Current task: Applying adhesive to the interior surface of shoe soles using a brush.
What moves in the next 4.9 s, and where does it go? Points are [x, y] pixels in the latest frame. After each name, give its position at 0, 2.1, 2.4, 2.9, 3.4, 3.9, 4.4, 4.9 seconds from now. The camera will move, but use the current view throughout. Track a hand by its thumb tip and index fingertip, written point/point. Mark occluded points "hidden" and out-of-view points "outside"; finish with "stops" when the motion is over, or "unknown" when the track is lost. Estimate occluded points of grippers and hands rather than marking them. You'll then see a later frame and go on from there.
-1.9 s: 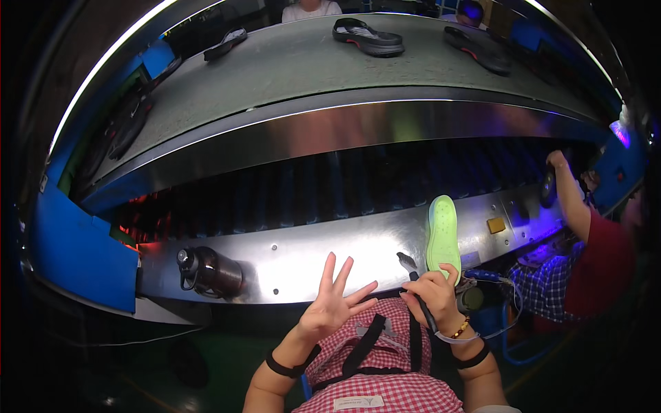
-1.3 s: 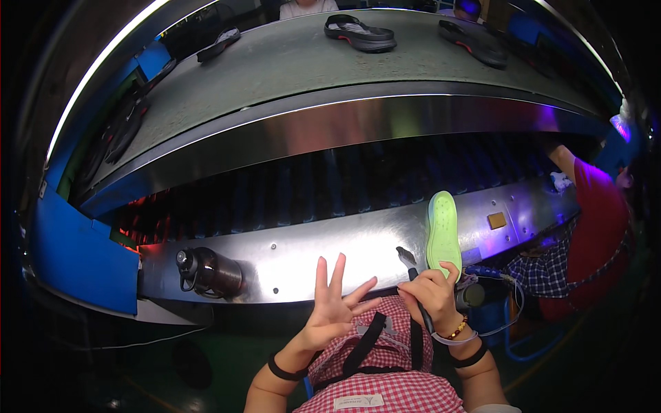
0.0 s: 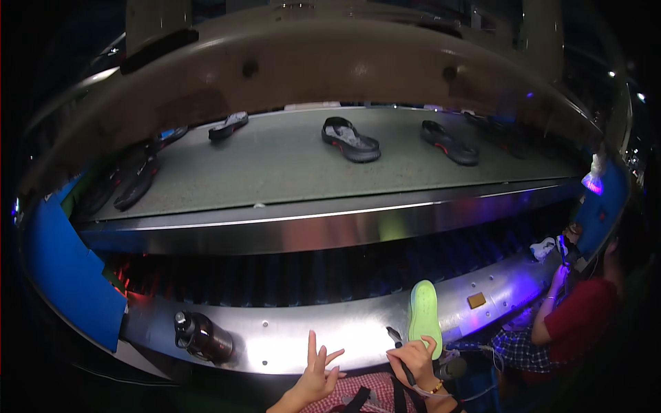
black adhesive brush with hose: [403, 357] [412, 357] [414, 356] [415, 354] [414, 353] [418, 349] [423, 349] [423, 351]
left hand: [339, 369]/[328, 345] [337, 386]/[341, 378] [337, 390]/[342, 381] [332, 399]/[343, 382] [344, 395]/[345, 379] [340, 397]/[344, 380] [349, 395]/[354, 377] [344, 399]/[345, 384]
right hand: [392, 357]/[392, 357] [403, 357]/[404, 356] [405, 357]/[405, 355] [407, 355]/[406, 353] [406, 354]/[406, 353] [407, 351]/[409, 348] [413, 349]/[415, 347] [412, 346]/[414, 345]

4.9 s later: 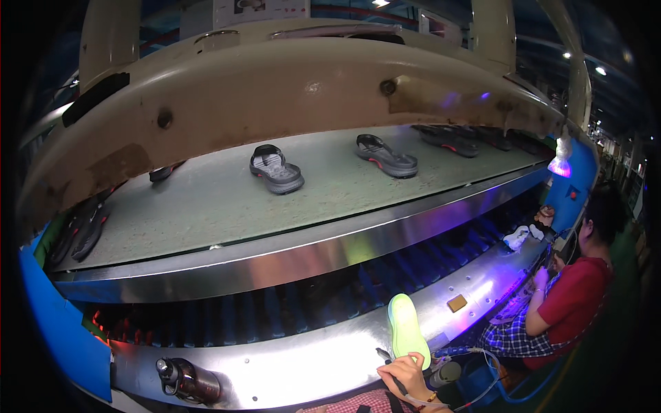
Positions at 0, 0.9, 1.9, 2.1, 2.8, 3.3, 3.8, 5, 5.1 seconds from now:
left hand: outside/[321, 410] [310, 411]/[302, 401] [315, 412]/[306, 405] stops

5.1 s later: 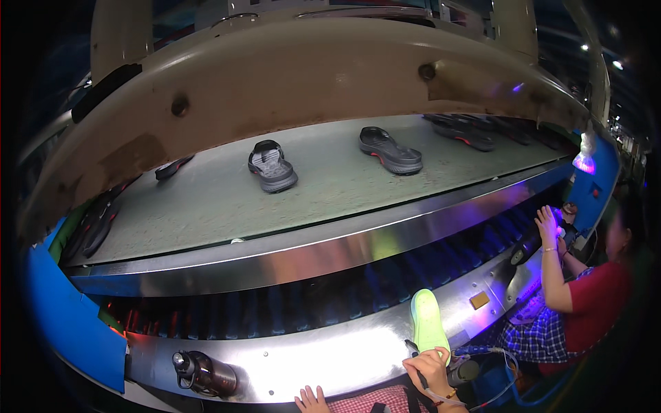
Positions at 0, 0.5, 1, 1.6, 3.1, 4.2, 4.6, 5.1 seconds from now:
left hand: [326, 406]/[319, 397] [327, 405]/[319, 398] [320, 369]/[310, 345] [328, 403]/[321, 395] [338, 407]/[328, 403] [336, 406]/[330, 402] [333, 404]/[324, 398] [334, 404]/[324, 399]

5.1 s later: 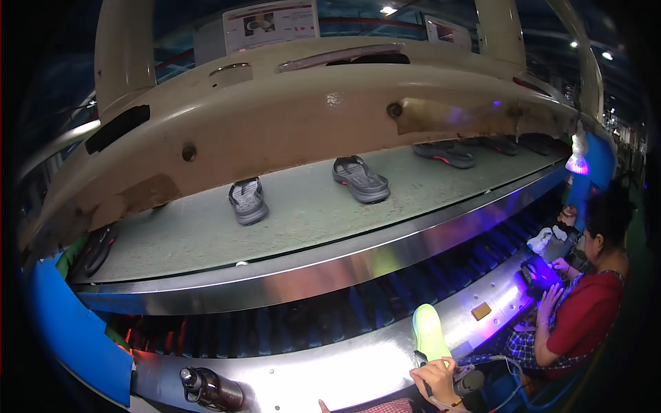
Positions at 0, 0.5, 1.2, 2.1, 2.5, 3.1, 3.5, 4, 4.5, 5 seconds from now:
black clog shoe with red accent: [248, 201] [248, 201] [248, 201] [248, 201] [253, 224] [254, 315] [354, 371] [363, 377] stops
black adhesive brush with hose: [424, 374] [423, 372] [428, 371] [427, 348] [424, 355] [437, 354] [425, 354] [388, 356] [386, 349] [371, 352]
left hand: outside outside [319, 404]/[317, 391] [238, 234]/[229, 209] [247, 248]/[241, 246] [260, 372]/[267, 338] [339, 386]/[363, 370] [320, 375]/[369, 362] [322, 372]/[369, 358] [328, 371]/[361, 360]
right hand: [417, 379]/[417, 377] [418, 380]/[417, 377] [425, 380]/[423, 368] [423, 379]/[427, 364] [423, 379]/[428, 363] [432, 353]/[427, 349] [419, 360]/[420, 350] [384, 359]/[380, 353] [381, 351]/[376, 346] [361, 356]/[361, 348]

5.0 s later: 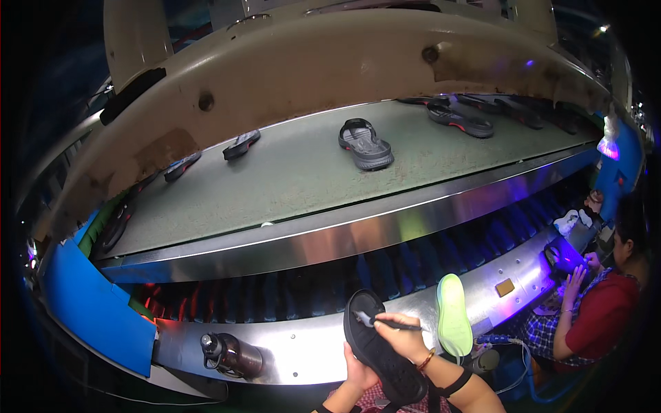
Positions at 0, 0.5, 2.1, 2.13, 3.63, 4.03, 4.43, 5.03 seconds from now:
black clog shoe with red accent: [380, 347] [348, 337] hidden hidden [376, 343] [372, 343] [371, 341] [363, 332]
black adhesive brush with hose: [388, 323] [389, 380] [400, 349] [400, 349] [393, 353] [402, 341] [393, 346] [408, 354]
left hand: [344, 340]/[379, 330] [312, 338]/[344, 325] unknown
right hand: [378, 326]/[379, 318] [384, 385]/[380, 376] [392, 357]/[390, 343] [392, 357]/[390, 344] [387, 361]/[381, 350] [395, 349]/[391, 338] [386, 356]/[381, 343] [400, 365]/[395, 355]

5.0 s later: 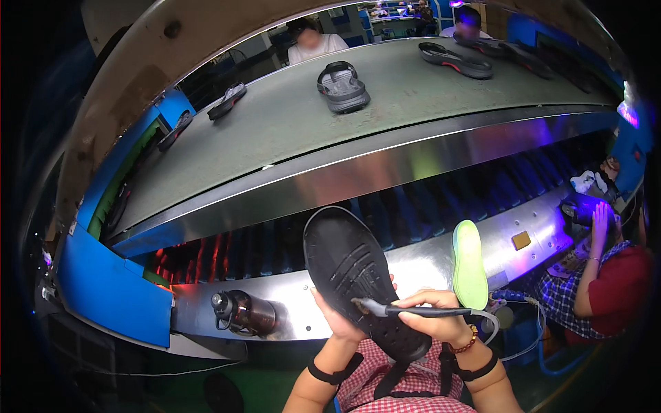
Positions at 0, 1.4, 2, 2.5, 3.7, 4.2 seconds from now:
black clog shoe with red accent: [362, 283] [328, 278] [333, 277] [363, 237] [422, 310] [412, 305]
black adhesive brush with hose: [411, 311] [442, 336] [447, 334] [425, 330] [466, 330] [474, 332]
left hand: [309, 287]/[367, 260] [274, 291]/[325, 250] [276, 290]/[334, 250] [349, 313]/[383, 273] [367, 323]/[399, 320] [352, 322]/[385, 314]
right hand: [402, 324]/[396, 311] [433, 343]/[427, 333] [437, 343]/[430, 331] [423, 338]/[416, 326] [464, 344]/[451, 341] [471, 341]/[460, 336]

